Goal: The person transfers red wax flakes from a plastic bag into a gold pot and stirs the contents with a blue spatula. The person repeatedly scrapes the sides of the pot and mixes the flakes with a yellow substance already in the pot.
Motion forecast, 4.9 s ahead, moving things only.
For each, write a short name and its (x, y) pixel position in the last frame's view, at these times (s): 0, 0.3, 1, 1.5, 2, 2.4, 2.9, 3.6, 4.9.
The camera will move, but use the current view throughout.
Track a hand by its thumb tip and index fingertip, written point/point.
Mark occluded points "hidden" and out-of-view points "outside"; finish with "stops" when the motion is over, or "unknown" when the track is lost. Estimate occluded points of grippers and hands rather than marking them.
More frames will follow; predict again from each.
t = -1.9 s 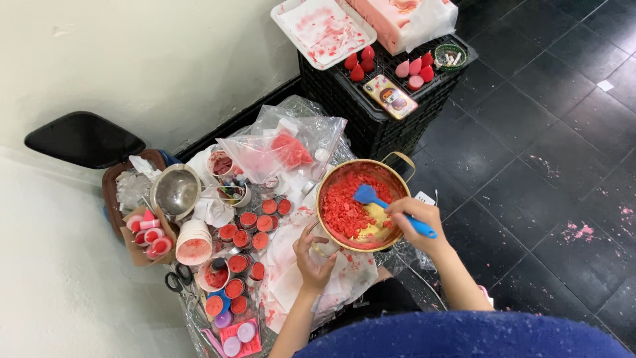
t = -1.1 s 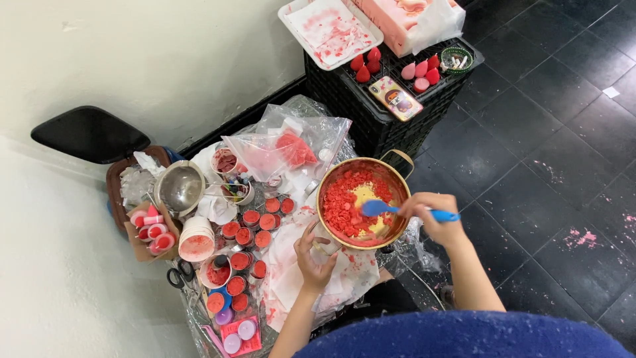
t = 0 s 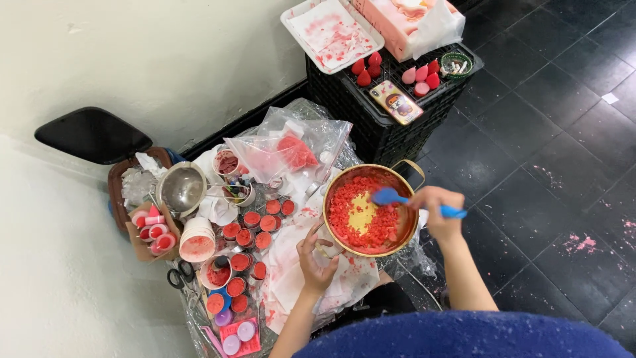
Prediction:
blue spatula: (417, 204) (421, 204) (410, 204) (420, 213) (396, 208) (398, 217) (423, 197) (441, 197) (394, 218)
right hand: (428, 191)/(416, 205) (435, 189)/(423, 206) (419, 201)/(413, 212) (433, 191)/(426, 216) (398, 204)/(394, 218) (405, 205)/(400, 222) (432, 177)/(420, 188) (473, 177)/(446, 181) (399, 206)/(389, 209)

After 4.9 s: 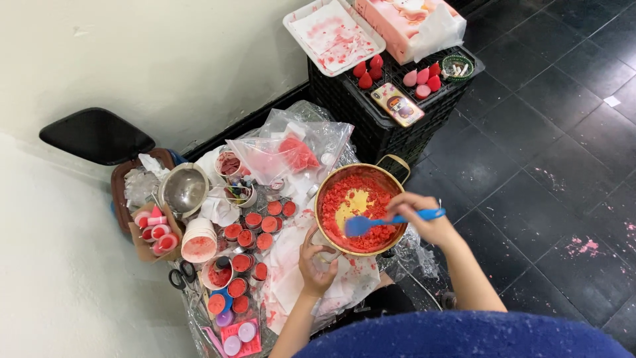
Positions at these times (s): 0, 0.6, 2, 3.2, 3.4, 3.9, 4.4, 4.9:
blue spatula: (395, 220) (412, 205) (415, 217) (397, 213) (398, 221) stops
left hand: (337, 256)/(322, 244) (339, 256)/(322, 244) (342, 261)/(323, 245) (339, 258)/(322, 243) (306, 245)/(309, 240) (362, 177)/(370, 160) (366, 172)/(371, 165) (369, 173)/(371, 165)
right hand: (399, 207)/(389, 211) (416, 190)/(409, 195) (423, 200)/(419, 212) (403, 202)/(401, 211) (410, 200)/(408, 218) stops

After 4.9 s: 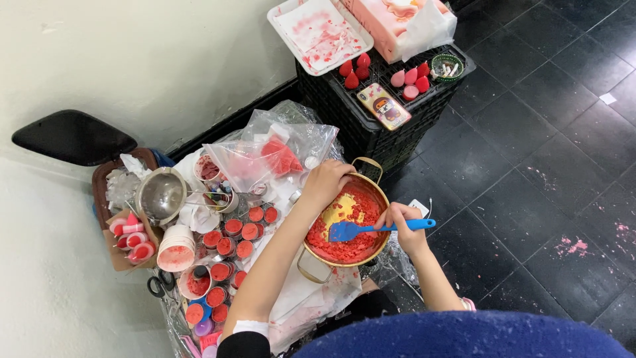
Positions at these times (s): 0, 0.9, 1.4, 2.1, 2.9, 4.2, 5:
blue spatula: (381, 228) (379, 228) (380, 229) (384, 223) (370, 217) (387, 221) (378, 211)
left hand: (350, 180)/(351, 172) (340, 180)/(349, 170) (345, 180)/(348, 172) (303, 195)/(301, 189) (313, 262)/(299, 228) (291, 236)/(280, 219) (312, 243)/(284, 204)
right hand: (393, 207)/(391, 225) (392, 206)/(390, 225) (392, 208)/(390, 227) (389, 208)/(390, 221) (379, 219)/(380, 225) (398, 212)/(391, 219) (386, 212)/(387, 216)

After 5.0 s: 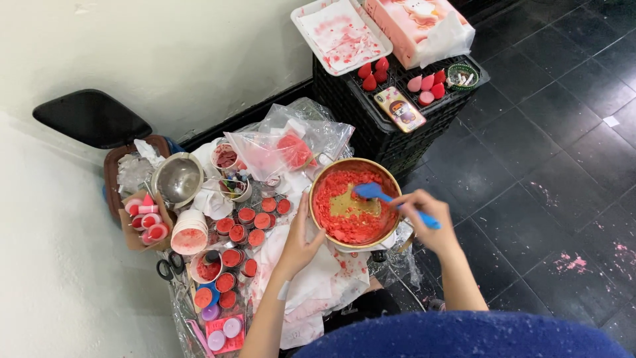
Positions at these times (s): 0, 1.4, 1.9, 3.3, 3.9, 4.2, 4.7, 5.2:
gold pot with two handles: (356, 204) (360, 209) (365, 209) stops
blue spatula: (396, 204) (427, 218) (380, 212) (388, 213) (425, 193) (410, 187) (402, 181) (397, 170)
left hand: (328, 232)/(303, 192) (339, 233)/(314, 196) (352, 255)/(318, 194) (348, 253)/(316, 200) (328, 220)/(321, 191) (330, 229)/(322, 194) stops
right hand: (403, 205)/(404, 209) (449, 202)/(438, 220) (388, 218)/(388, 219) (392, 220)/(395, 220) (430, 192)/(432, 187) (414, 185)/(415, 181) (407, 178)/(406, 176) (406, 164)/(400, 160)

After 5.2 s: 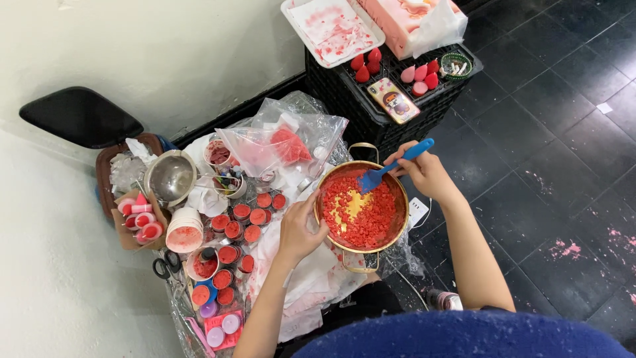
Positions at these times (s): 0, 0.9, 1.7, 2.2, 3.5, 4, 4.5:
blue spatula: (394, 165) (392, 164) (373, 168) (382, 167) (368, 171) (400, 179) (394, 175)
left hand: (324, 224)/(318, 190) (323, 219)/(313, 183) (322, 218)/(313, 183) (319, 214)/(313, 181) (321, 214)/(315, 181) (319, 211)/(315, 177) (321, 210)/(317, 174)
right hand: (403, 159)/(396, 155) (395, 164)/(394, 158) (377, 169)/(375, 162) (383, 167)/(384, 161) (368, 171)/(367, 167) (400, 175)/(406, 172) (396, 171)/(398, 171)

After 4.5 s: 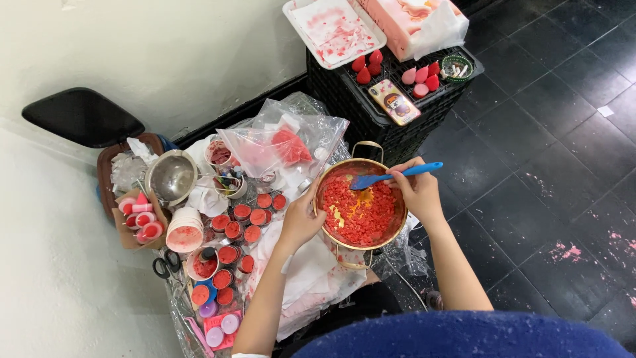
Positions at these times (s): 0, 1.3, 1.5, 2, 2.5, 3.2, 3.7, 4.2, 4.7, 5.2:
blue spatula: (395, 175) (364, 179) (386, 173) (366, 182) (364, 174) (358, 186) (352, 184) (348, 192) (351, 191) (355, 186)
right hand: (396, 171)/(399, 171) (362, 180)/(363, 176) (388, 162)/(385, 164) (358, 181)/(356, 179) (358, 175)/(354, 172) (356, 193)/(348, 187) (352, 190)/(341, 184) (344, 198)/(340, 193) (348, 197)/(340, 192) (345, 190)/(342, 188)

